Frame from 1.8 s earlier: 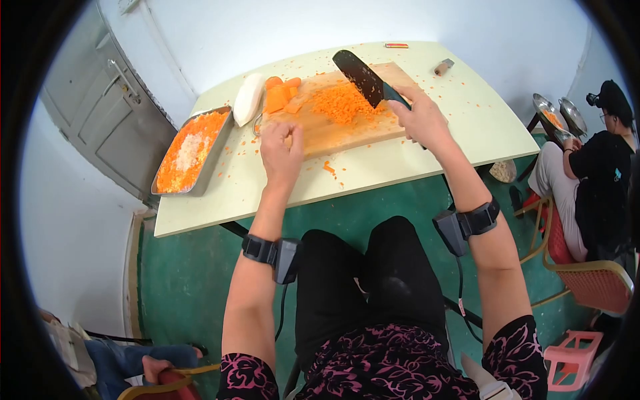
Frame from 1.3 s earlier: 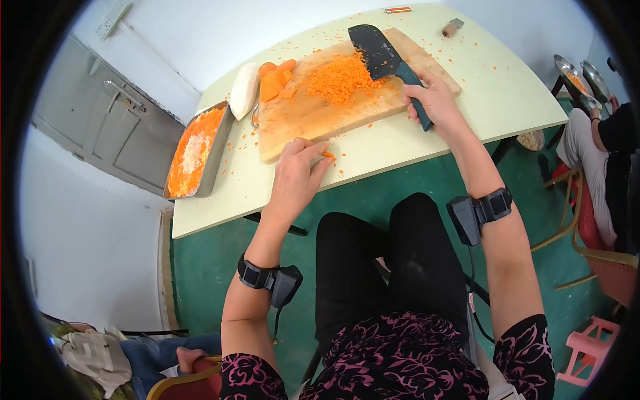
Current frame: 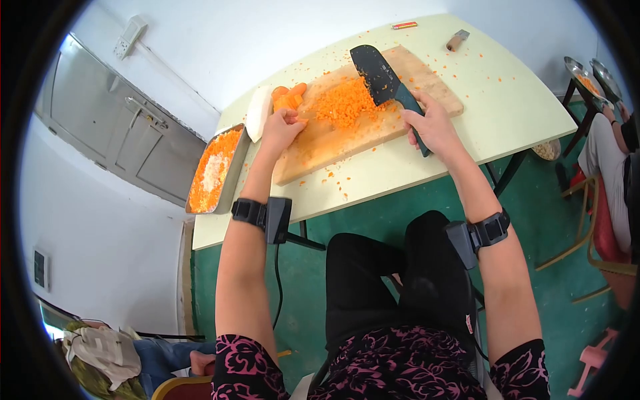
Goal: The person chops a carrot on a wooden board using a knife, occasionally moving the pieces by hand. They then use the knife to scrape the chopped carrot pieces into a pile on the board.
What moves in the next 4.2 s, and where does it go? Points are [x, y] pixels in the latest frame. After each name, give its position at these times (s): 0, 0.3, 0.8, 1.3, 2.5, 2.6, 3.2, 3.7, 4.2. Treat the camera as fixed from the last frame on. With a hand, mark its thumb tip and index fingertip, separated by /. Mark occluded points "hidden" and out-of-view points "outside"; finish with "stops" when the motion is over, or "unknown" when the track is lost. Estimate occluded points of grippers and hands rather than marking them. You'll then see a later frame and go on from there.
black kitchen knife with teal handle: [384, 83] [381, 83] [330, 102] [324, 125] [324, 120] [306, 119] [320, 121] [316, 115] [318, 122]
carrot slice cut into strips: [299, 114] [302, 132] [313, 142] [315, 140] [323, 135] stops
left hand: [301, 121]/[297, 118] [306, 135]/[301, 127] [316, 145]/[309, 139] [319, 148]/[316, 144] [323, 143]/[320, 137] stops
right hand: [404, 114]/[404, 98] [404, 110]/[403, 98] [364, 126]/[364, 113] [351, 133]/[361, 123] [350, 125]/[356, 121] [334, 127]/[338, 125] [354, 124]/[358, 122] [337, 122]/[344, 115] [350, 126]/[352, 125]

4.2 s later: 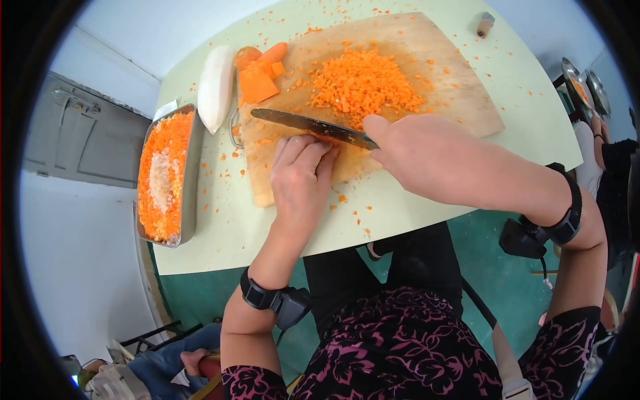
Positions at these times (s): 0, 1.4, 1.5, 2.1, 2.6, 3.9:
black kitchen knife with teal handle: [336, 131] [325, 133] [325, 135] [318, 110] [336, 135] [332, 140]
right hand: [394, 151]/[393, 145] [382, 147]/[385, 142] [383, 152]/[389, 148] [355, 127]/[367, 118] [393, 150]/[397, 145] [393, 162]/[399, 154]

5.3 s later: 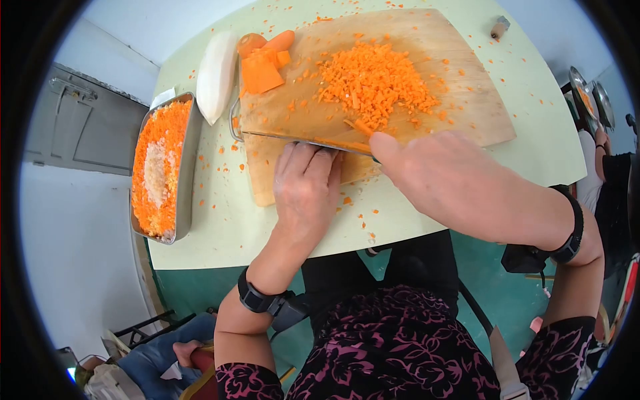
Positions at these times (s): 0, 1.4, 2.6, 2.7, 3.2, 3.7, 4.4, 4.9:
black kitchen knife with teal handle: [334, 145] [319, 146] [393, 68] [409, 62] [480, 85] [468, 100] [446, 112] [452, 110]
carrot slice cut into strips: [346, 146] [334, 139] [326, 120] [321, 120] [345, 130] [345, 132] [326, 130] [348, 127]
left hand: [333, 158]/[333, 150] [334, 160]/[337, 149] [296, 95]/[319, 87] [300, 91]/[323, 86] [338, 139]/[354, 113] [353, 134]/[345, 130] [314, 147]/[311, 126] [333, 133]/[326, 121]
right hand: [410, 179]/[415, 166] [371, 165]/[383, 156] [421, 86]/[417, 102] [434, 83]/[429, 102] [489, 119]/[476, 127] [475, 131]/[468, 139] [457, 148]/[455, 154] [461, 151]/[456, 150]

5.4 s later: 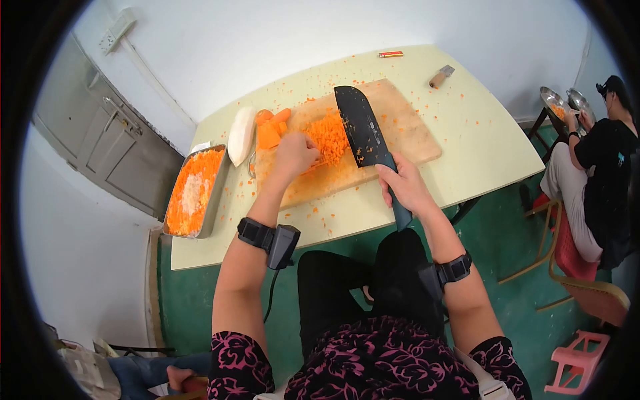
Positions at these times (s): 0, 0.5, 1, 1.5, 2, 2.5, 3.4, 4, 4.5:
black kitchen knife with teal handle: [368, 142] [367, 144] [350, 170] [348, 188] [347, 188] [341, 185] stops
left hand: [315, 150]/[309, 153] [309, 168]/[307, 161] [310, 171]/[306, 164] [316, 171]/[309, 166] [312, 168]/[306, 166] [300, 175]/[297, 168] [295, 182]/[293, 177] [300, 173]/[296, 162] [305, 171]/[303, 164]
right hand: [378, 167]/[381, 171] [377, 168]/[380, 170] [373, 199]/[374, 193] [378, 218]/[381, 215] [375, 217]/[375, 209] [372, 212]/[377, 206] [375, 212]/[383, 211] [368, 210]/[366, 202] [373, 210]/[371, 202]

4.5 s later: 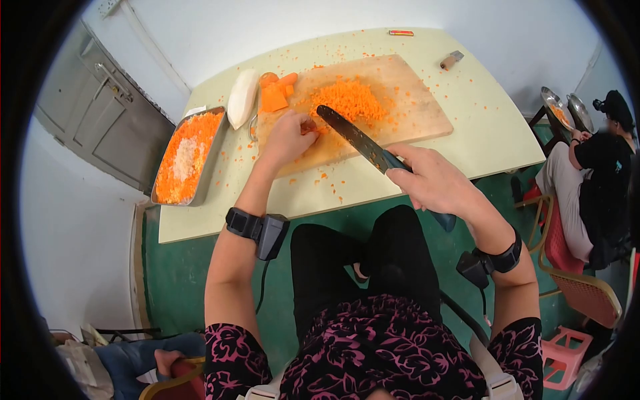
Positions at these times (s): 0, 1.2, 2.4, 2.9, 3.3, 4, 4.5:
black kitchen knife with teal handle: [363, 143] [361, 141] [338, 125] [333, 106] [335, 123] [332, 118] [337, 118]
right hand: [398, 174]/[392, 168] [404, 175]/[405, 168] [370, 151]/[365, 133] [372, 140]/[362, 109] [367, 147]/[355, 122] [364, 139]/[356, 117] [366, 135]/[360, 114]

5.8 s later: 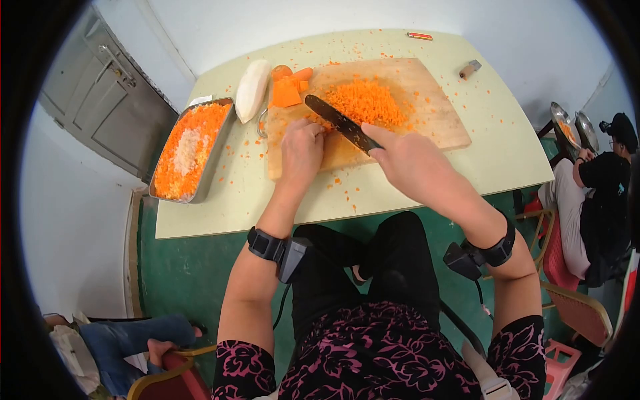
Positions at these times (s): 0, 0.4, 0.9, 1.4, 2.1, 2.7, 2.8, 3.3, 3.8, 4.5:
black kitchen knife with teal handle: [349, 129] [344, 118] [344, 115] [342, 125] [335, 121] [333, 120] [332, 128] [329, 119] [330, 126] [331, 124]
right hand: [377, 151]/[370, 127] [374, 151]/[369, 126] [373, 148]/[366, 121] [372, 150]/[367, 124] [364, 152]/[358, 124] [366, 151]/[358, 123] [365, 155]/[356, 128] [358, 154]/[352, 126] stops

